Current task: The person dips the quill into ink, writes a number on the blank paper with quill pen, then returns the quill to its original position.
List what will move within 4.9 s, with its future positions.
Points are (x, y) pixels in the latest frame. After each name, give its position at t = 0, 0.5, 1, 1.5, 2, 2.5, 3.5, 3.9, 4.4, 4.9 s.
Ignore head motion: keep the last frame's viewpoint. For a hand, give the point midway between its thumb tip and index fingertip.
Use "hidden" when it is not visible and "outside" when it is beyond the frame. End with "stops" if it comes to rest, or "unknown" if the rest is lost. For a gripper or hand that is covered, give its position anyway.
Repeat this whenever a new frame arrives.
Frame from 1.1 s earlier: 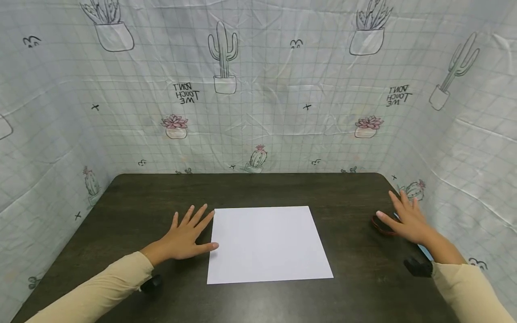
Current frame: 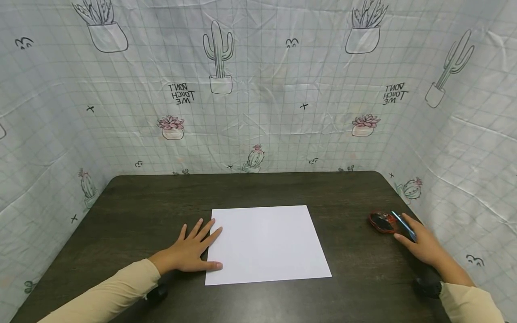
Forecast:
blue feather quill pen: (414, 237) (414, 236) (414, 238) (415, 243) (411, 240) (405, 241) (399, 232) (437, 227) (436, 227) (435, 221)
right hand: (405, 222) (411, 224) (410, 224) (412, 222) (413, 218) (412, 211) (409, 209) (408, 209) (401, 211) (398, 215)

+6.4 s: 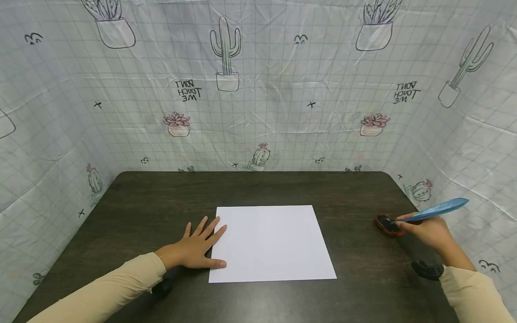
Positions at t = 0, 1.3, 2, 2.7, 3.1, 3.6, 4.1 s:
blue feather quill pen: (431, 212) (426, 209) (425, 209) (429, 212) (430, 213) (419, 204) (372, 197)
right hand: (402, 221) (402, 221) (402, 222) (403, 223) (404, 223) (387, 210) (346, 203)

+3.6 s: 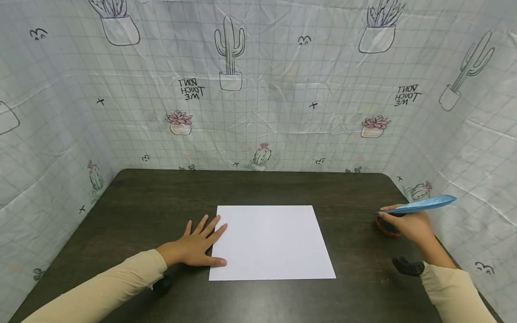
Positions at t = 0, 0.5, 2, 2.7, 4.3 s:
blue feather quill pen: (418, 205) (372, 198) (300, 203) (298, 205) (290, 209)
right hand: (387, 211) (347, 203) (285, 214) (285, 216) (277, 219)

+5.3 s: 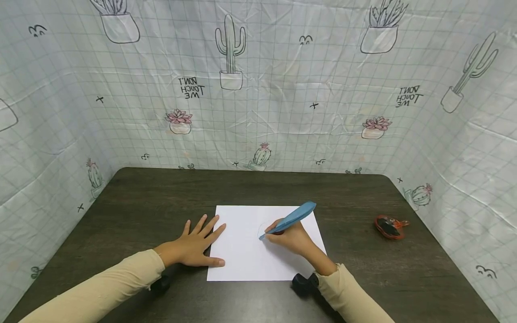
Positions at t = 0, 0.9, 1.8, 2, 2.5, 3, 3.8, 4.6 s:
blue feather quill pen: (289, 220) (302, 225) (307, 218) (305, 217) (298, 217) (292, 219) (291, 218) (340, 201)
right hand: (275, 233) (285, 240) (291, 230) (288, 228) (282, 229) (277, 231) (275, 229) (316, 206)

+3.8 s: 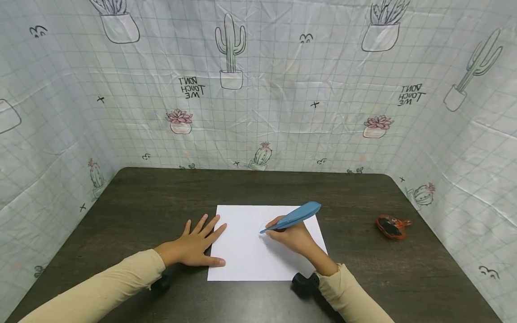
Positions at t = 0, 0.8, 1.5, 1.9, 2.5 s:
blue feather quill pen: (292, 218) (341, 201) (414, 209) (438, 216) hidden
right hand: (275, 229) (316, 206) (379, 202) (401, 207) unknown

